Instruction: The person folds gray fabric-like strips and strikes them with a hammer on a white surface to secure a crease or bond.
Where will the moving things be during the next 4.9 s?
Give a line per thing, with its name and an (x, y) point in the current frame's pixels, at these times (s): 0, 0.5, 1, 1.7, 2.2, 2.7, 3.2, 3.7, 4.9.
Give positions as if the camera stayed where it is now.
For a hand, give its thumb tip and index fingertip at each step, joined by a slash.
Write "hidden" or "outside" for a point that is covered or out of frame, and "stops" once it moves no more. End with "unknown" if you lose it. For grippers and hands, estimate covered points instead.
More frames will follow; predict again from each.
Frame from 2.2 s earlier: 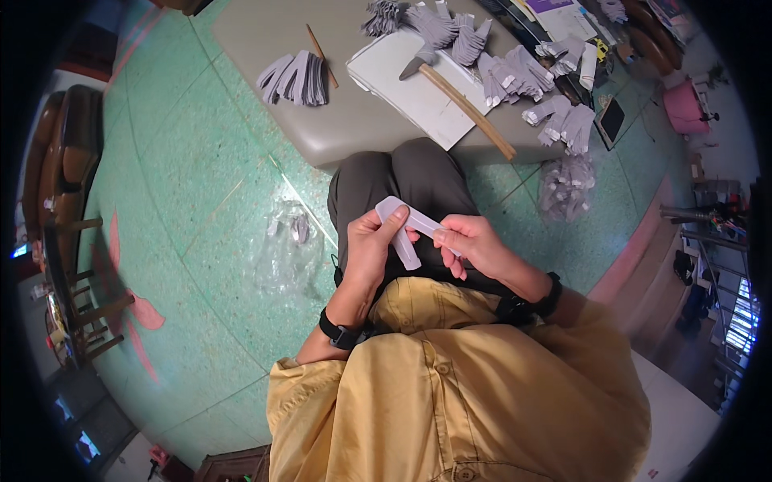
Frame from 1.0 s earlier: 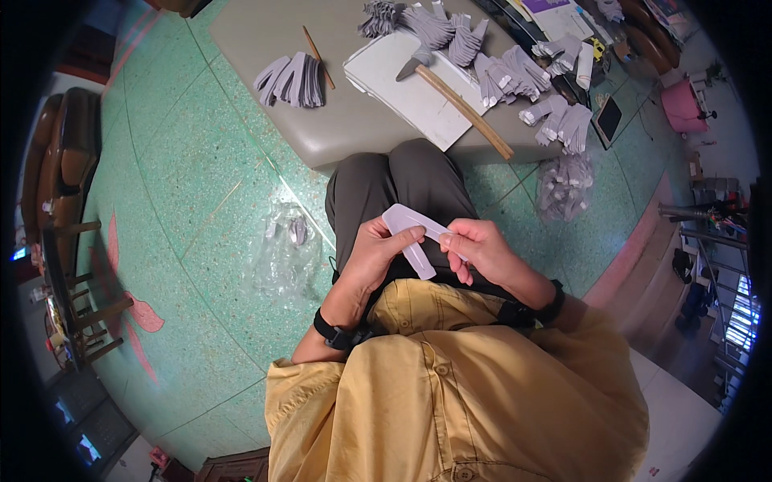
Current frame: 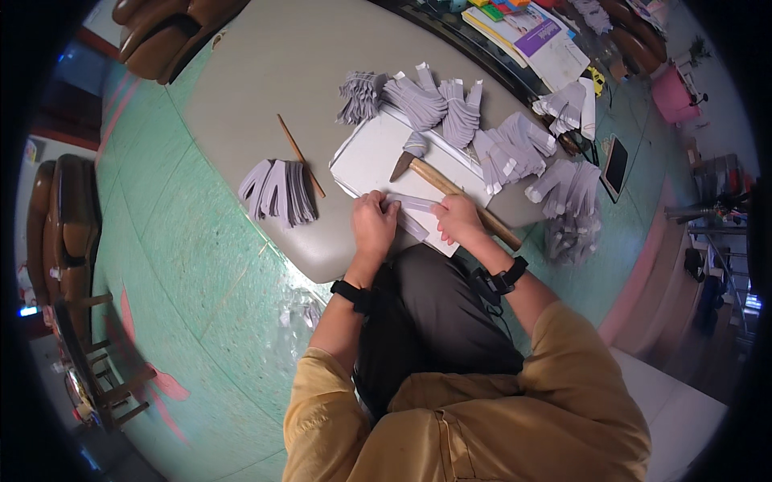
wooden-handled hammer: (451, 189) (451, 189) (451, 189) (484, 216) (470, 216) (465, 221) (471, 220) (463, 225) (473, 223)
gray V-shaped fabric strip: (404, 210) (413, 212) (418, 213) (422, 205) stops
left hand: (398, 204)/(386, 199) (407, 203)/(414, 197) (414, 203)/(413, 197) (413, 197)/(411, 193) stops
right hand: (434, 207)/(438, 219) (437, 207)/(446, 222) (441, 209)/(451, 226) (476, 228)/(488, 231) (466, 226)/(475, 232) (464, 240)/(473, 242) (478, 241)/(487, 242) (470, 242)/(479, 245) (476, 242)/(485, 248)

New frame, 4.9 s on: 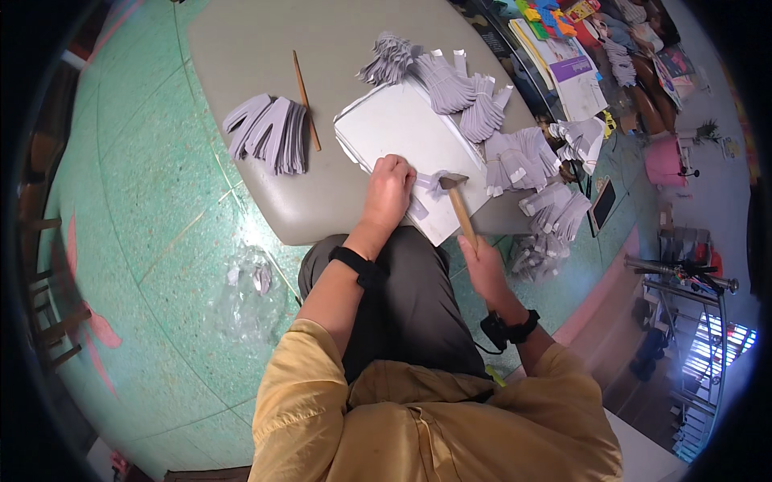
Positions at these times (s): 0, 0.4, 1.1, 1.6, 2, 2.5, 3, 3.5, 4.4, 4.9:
wooden-handled hammer: (464, 219) (457, 212) (448, 209) (450, 197) (438, 195) (484, 208) (478, 192) (477, 187) stops
gray V-shaped fabric strip: (420, 189) (417, 195) (412, 187) (410, 180) (416, 180) stops
left hand: (409, 177)/(409, 175) (411, 178)/(410, 175) (397, 180)/(397, 176) (389, 181)/(386, 173) (393, 180)/(390, 170) (410, 183)/(414, 172) (414, 197)/(419, 184) stops
right hand: (463, 239)/(468, 247) (454, 237)/(461, 247) (448, 229)/(456, 237) (443, 218)/(449, 226) (438, 213)/(446, 225) (476, 226)/(480, 242) (475, 215)/(486, 208) (432, 197)/(432, 186) (439, 209)/(433, 194) (460, 216)/(465, 201)

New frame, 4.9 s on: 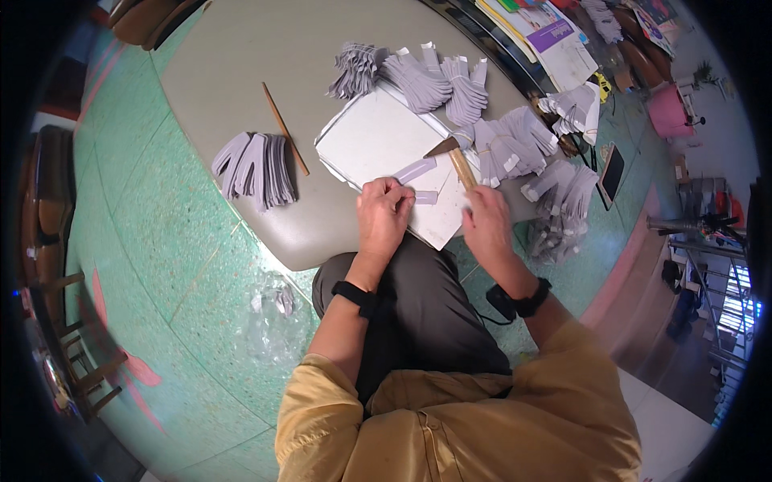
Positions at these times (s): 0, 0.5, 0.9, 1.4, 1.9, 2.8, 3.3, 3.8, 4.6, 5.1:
wooden-handled hammer: (469, 182) (486, 214) (478, 223) (468, 214) (456, 209) (444, 204) (436, 196) (454, 177) (438, 210) (476, 199)
gray V-shaped fabric strip: (413, 181) (414, 181) (414, 180) (414, 169) (409, 169) (404, 172) (397, 177) (407, 174) (403, 168) (404, 165)
left hand: (411, 199)/(409, 192) (412, 199)/(411, 194) (413, 198)/(411, 194) (415, 189)/(413, 185) (404, 190)/(404, 188) (391, 192)/(386, 184) (384, 191)/(381, 183) (385, 188)/(385, 180) (386, 186)/(382, 179) (395, 190)/(400, 175)
right hand: (462, 214)/(464, 198) (487, 242)/(489, 253) (474, 252)/(483, 259) (473, 242)/(483, 251) (463, 238)/(475, 246) (447, 229)/(459, 235) (445, 224)/(458, 231) (455, 203)/(466, 213) (449, 235)/(462, 241) (476, 230)/(480, 242)

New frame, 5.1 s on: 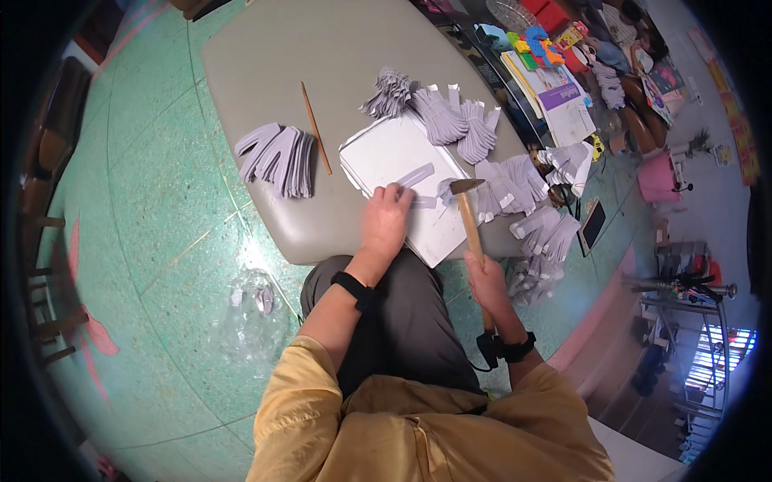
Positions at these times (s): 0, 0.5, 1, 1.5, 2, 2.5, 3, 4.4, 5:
wooden-handled hammer: (470, 228) (474, 237) (438, 209) (457, 223) (468, 242) (460, 213) (442, 200) (471, 225) (439, 187)
gray V-shaped fabric strip: (414, 187) (408, 180) (406, 180) (408, 181) (413, 183) (423, 180) hidden (449, 206) (461, 197)
left hand: (402, 208)/(408, 195) (397, 213)/(398, 196) (397, 220)/(399, 197) (399, 216)/(399, 196) (382, 200)/(384, 186) (407, 220)/(386, 186) unknown
right hand: (467, 256)/(467, 269) (472, 262)/(474, 280) (444, 232)/(453, 245) (461, 244)/(467, 254) (469, 268)/(471, 288) (458, 238)/(461, 252) (449, 228)/(456, 241) (473, 254)/(477, 262) (442, 217)/(450, 231)

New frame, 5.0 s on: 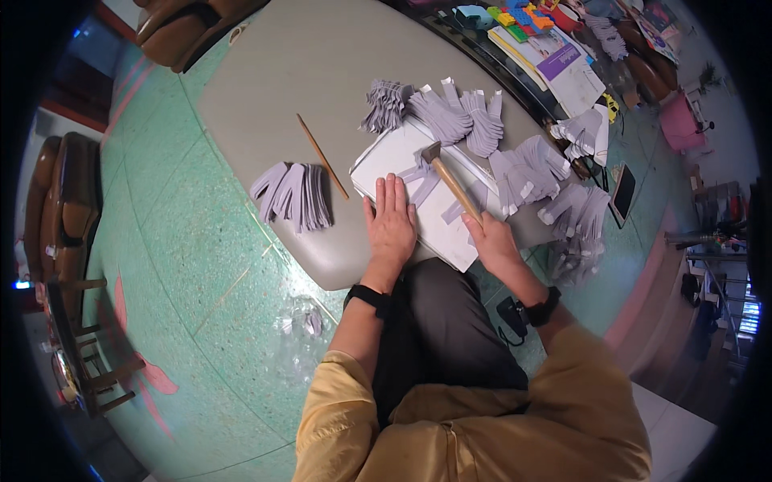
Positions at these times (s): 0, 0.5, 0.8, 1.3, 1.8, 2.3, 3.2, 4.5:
wooden-handled hammer: (456, 188) (452, 199) (446, 190) (436, 195) (461, 206) (450, 224) (435, 189) (457, 204)
right hand: (464, 219)/(476, 230) (458, 222)/(472, 232) (455, 215)/(467, 227) (445, 220)/(459, 230) (468, 226)/(478, 235) (457, 247)/(472, 253) (446, 214)/(461, 224) (465, 228)/(477, 238)

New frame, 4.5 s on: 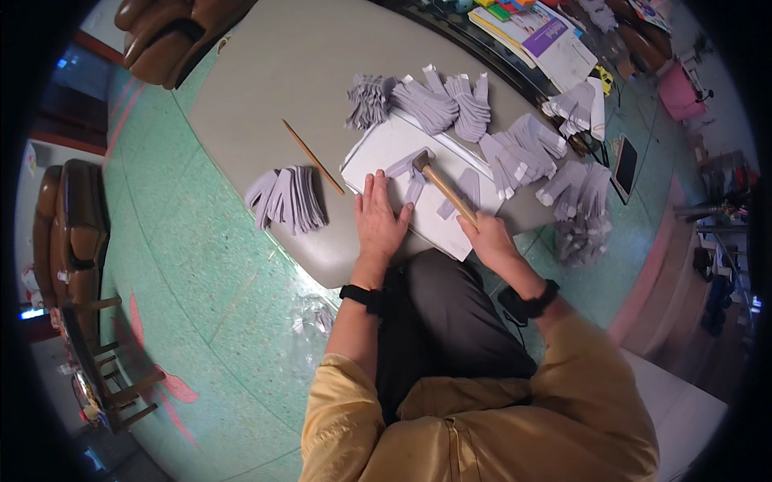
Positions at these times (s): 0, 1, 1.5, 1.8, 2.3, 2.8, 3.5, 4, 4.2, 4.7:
wooden-handled hammer: (450, 193) (529, 199) (518, 200) (510, 198) (500, 204) (501, 208) (455, 183) (433, 186) (430, 177) (429, 175)
gray V-shaped fabric strip: (411, 169) (446, 177) (463, 195) (463, 195) (463, 195) (463, 195) hidden hidden hidden hidden
gray V-shaped fabric strip: hidden (267, 187) (267, 187) (267, 187) (261, 194) (243, 181) (404, 167) (405, 166) (400, 168) (405, 164)
left hand: (407, 205)/(379, 171) (428, 191)/(420, 190) (298, 192)/(291, 188) (261, 213)/(253, 208) (269, 213)/(263, 209) (255, 198)/(252, 199) (395, 190)/(381, 164) (399, 187)/(384, 162) (394, 192)/(379, 168) (397, 195)/(377, 167)
right hand: (459, 217)/(474, 225) (524, 229)/(528, 243) (515, 228)/(521, 244) (510, 229)/(517, 245) (504, 234)/(512, 248) (503, 236)/(511, 251) (471, 212)/(481, 223) (443, 207)/(459, 218) (444, 201)/(458, 213) (438, 195)/(453, 206)

